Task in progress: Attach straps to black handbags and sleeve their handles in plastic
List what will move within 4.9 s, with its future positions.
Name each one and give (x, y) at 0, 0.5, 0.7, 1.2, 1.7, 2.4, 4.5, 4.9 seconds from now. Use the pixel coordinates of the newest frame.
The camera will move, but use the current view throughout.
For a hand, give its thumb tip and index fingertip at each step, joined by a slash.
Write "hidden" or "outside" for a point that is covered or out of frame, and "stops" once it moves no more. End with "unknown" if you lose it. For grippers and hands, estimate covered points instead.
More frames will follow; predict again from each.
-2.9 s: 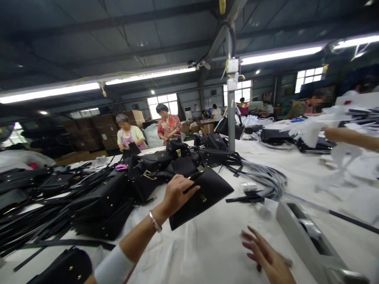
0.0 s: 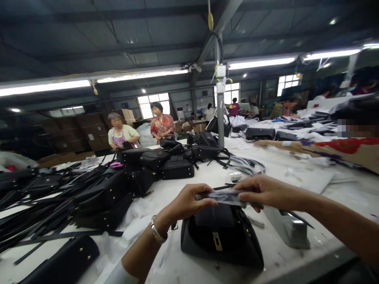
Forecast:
black strap in clear plastic sleeve: (220, 196) (220, 215) (215, 209) (210, 209) (200, 214) (180, 223) (189, 212) hidden
left hand: (218, 202)/(215, 199) (210, 220)/(208, 221) (207, 216)/(198, 220) (214, 221)/(217, 212) (222, 235)/(209, 247) (195, 246)/(207, 238) (231, 208)/(229, 214) (235, 211)/(229, 219)
right hand: (237, 198)/(236, 204) (276, 220)/(264, 214) (286, 213)/(270, 206) (291, 210)/(272, 202) (284, 256)/(271, 251) (298, 280)/(277, 267) (245, 223)/(240, 212) (241, 221)/(240, 214)

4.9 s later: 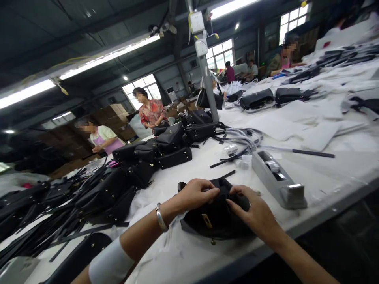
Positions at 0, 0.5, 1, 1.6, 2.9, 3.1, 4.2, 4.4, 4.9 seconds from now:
black handbag with gold clasp: (216, 213) (217, 217) (216, 215) (217, 215) (224, 217) (225, 216) (221, 215) stops
left hand: (221, 191)/(217, 199) (225, 198)/(217, 205) (226, 199)/(221, 202) (227, 200)/(222, 200) (221, 209)/(226, 190) (223, 208)/(228, 191) (233, 220)/(233, 204) (231, 217)/(232, 206) (226, 218)/(226, 207)
right hand: (231, 198)/(230, 191) (229, 204)/(227, 195) (229, 204)/(227, 195) (229, 204)/(226, 193) (232, 203)/(230, 204) (231, 201)/(230, 204) (234, 208)/(232, 208) (238, 207)/(236, 210) (271, 212)/(269, 214)

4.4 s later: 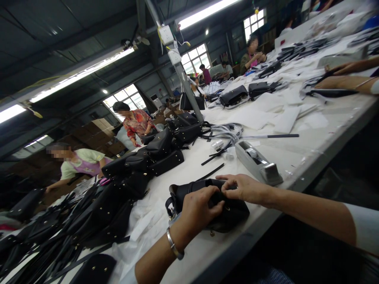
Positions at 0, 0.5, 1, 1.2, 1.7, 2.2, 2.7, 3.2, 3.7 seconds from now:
black handbag with gold clasp: (213, 205) (215, 204) (217, 204) (219, 203) (222, 204) (222, 204) (221, 204) (218, 206) (206, 204)
black strap in clear plastic sleeve: (173, 213) (179, 208) (181, 207) (179, 208) (182, 205) (183, 206) (181, 206) (179, 210) (196, 204)
left hand: (220, 204)/(220, 193) (216, 205)/(215, 196) (216, 206)/(215, 197) (217, 204)/(215, 196) (219, 196)/(213, 197) (221, 198)/(214, 198) (217, 202)/(212, 199) (216, 205)/(215, 201) (171, 192)/(176, 193)
right hand: (224, 193)/(223, 197) (254, 192)/(253, 194) (255, 188)/(252, 185) (234, 195)/(227, 186) (224, 196)/(223, 195) (225, 196)/(222, 195) (223, 199)/(222, 197) (222, 204)/(220, 199) (225, 193)/(220, 186)

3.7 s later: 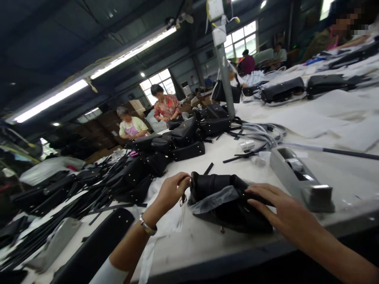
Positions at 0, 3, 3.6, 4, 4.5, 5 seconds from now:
black handbag with gold clasp: (230, 205) (192, 211) (190, 211) (184, 213) (188, 214) (206, 212)
black strap in clear plastic sleeve: (214, 200) hidden (214, 188) (222, 187) (234, 185) (244, 191)
left hand: (192, 181)/(196, 183) (160, 173)/(162, 166) (168, 195)/(167, 188) (168, 186)/(167, 176) (169, 179)/(175, 166) (202, 179)/(202, 170)

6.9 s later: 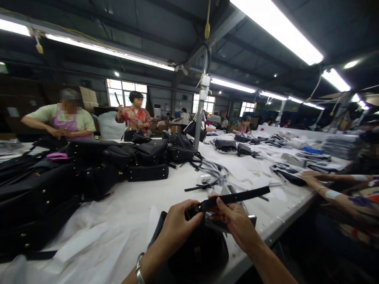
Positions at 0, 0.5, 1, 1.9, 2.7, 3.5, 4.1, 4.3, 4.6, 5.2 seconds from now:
black handbag with gold clasp: (195, 246) (191, 249) (190, 254) (190, 248) (190, 253) (198, 257) stops
black strap in clear plastic sleeve: (228, 213) (221, 214) (222, 214) (224, 209) (222, 210) (231, 217) (230, 224) (235, 222) (235, 234) (231, 233)
left hand: (202, 213)/(206, 210) (206, 216)/(208, 210) (207, 216)/(212, 209) (203, 213)/(205, 205) (187, 212)/(194, 209) (194, 216)/(194, 218) (200, 233)/(200, 219) (198, 230)/(196, 217) (199, 231)/(195, 219) (197, 229)/(195, 219)
right hand: (217, 198)/(210, 198) (215, 202)/(211, 197) (215, 206)/(211, 204) (211, 218)/(206, 212) (209, 203)/(208, 206) (219, 219)/(212, 214) (241, 202)/(236, 196) (266, 193)/(260, 191) (231, 209)/(232, 221) (235, 212)/(243, 230)

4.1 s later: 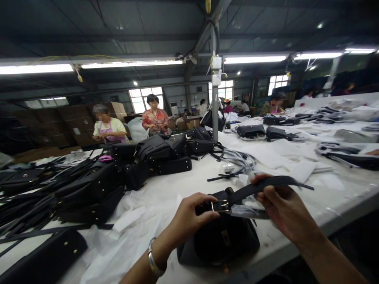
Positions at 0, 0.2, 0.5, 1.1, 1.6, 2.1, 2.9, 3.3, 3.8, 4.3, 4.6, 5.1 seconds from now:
black handbag with gold clasp: (219, 233) (219, 234) (221, 235) (220, 234) (221, 238) (211, 238) (208, 239) (217, 237) (214, 236) stops
black strap in clear plastic sleeve: (252, 207) (257, 205) (258, 217) (254, 217) (231, 208) (221, 208) (252, 190) (249, 189) (248, 190) (239, 172) (240, 174) (242, 176)
left hand: (220, 215)/(219, 203) (217, 212)/(215, 201) (219, 213)/(214, 203) (216, 211)/(214, 202) (217, 215)/(215, 204) (189, 213)/(189, 206) (205, 194)/(212, 203) (207, 198)/(205, 211) (209, 209)/(211, 210) (209, 204)/(210, 202) (208, 208)/(208, 203) (208, 211)/(207, 202)
right hand: (263, 184)/(257, 179) (294, 172)/(288, 171) (251, 192)/(255, 205) (257, 195)/(269, 214) (222, 214)/(222, 204) (218, 216)/(216, 207) (214, 199)/(208, 193) (232, 199)/(219, 201) (230, 195)/(217, 197) (220, 197)/(216, 192) (221, 196)/(222, 204) (219, 190)/(213, 185)

